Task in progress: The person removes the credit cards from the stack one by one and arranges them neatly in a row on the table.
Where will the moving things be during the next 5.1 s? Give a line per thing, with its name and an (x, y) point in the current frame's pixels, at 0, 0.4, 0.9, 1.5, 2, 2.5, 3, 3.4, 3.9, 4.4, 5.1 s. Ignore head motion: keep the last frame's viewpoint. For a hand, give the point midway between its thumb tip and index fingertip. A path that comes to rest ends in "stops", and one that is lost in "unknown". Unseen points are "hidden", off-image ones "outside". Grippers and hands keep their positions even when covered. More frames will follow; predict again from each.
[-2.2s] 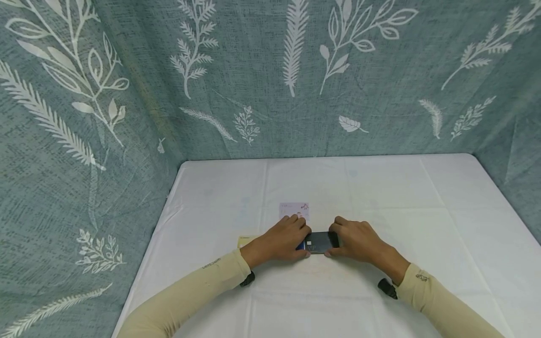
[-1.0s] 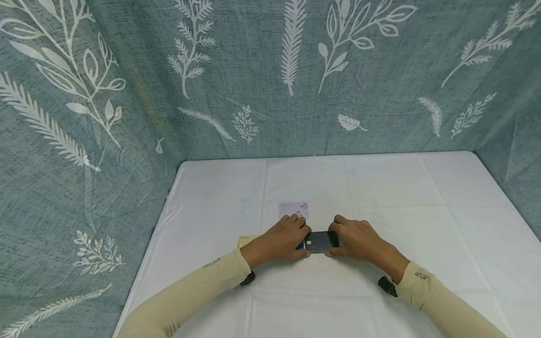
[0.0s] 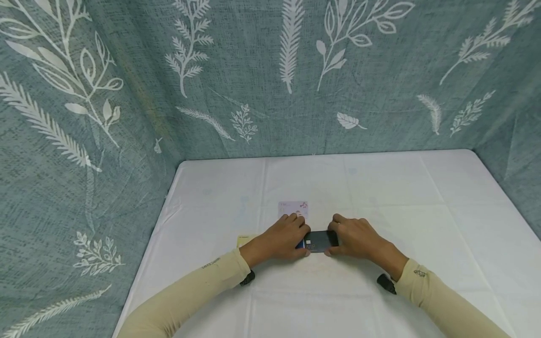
left hand: (297, 240) (297, 240) (297, 239) (297, 238) (292, 233) (286, 223) (281, 217) (275, 212) stops
right hand: (315, 241) (315, 241) (316, 241) (315, 239) (312, 235) (306, 224) (297, 217) (293, 212) stops

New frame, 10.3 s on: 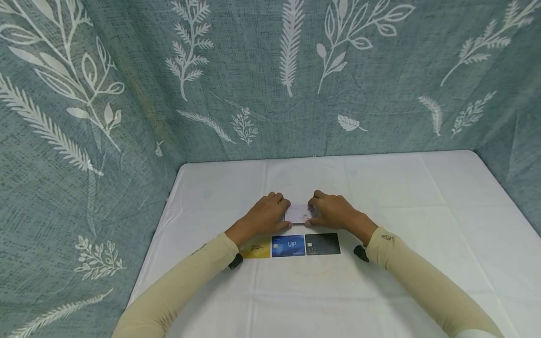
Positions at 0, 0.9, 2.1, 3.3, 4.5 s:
pale lilac credit card: (298, 214) (299, 215) (301, 216) (306, 220) (314, 224)
left hand: (280, 213) (280, 214) (282, 216) (286, 219) (293, 224)
right hand: (296, 214) (297, 214) (299, 217) (303, 220) (312, 224)

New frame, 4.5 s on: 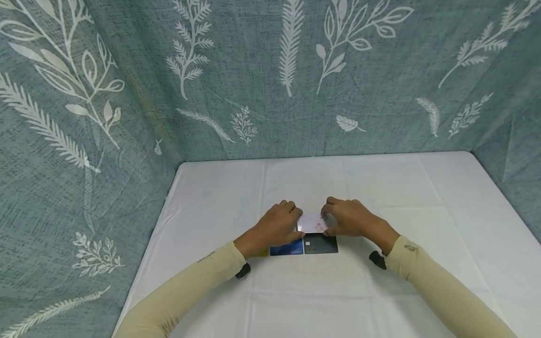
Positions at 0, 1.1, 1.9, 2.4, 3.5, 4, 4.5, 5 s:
pale lilac credit card: (312, 223) (323, 230) (330, 235) (336, 237) (343, 240) (345, 241) (348, 239) (351, 240)
left hand: (291, 222) (299, 230) (306, 234) (311, 236) (318, 239) (320, 239) (323, 237) (325, 237)
right hand: (310, 223) (322, 230) (330, 234) (335, 237) (343, 240) (344, 240) (347, 239) (349, 240)

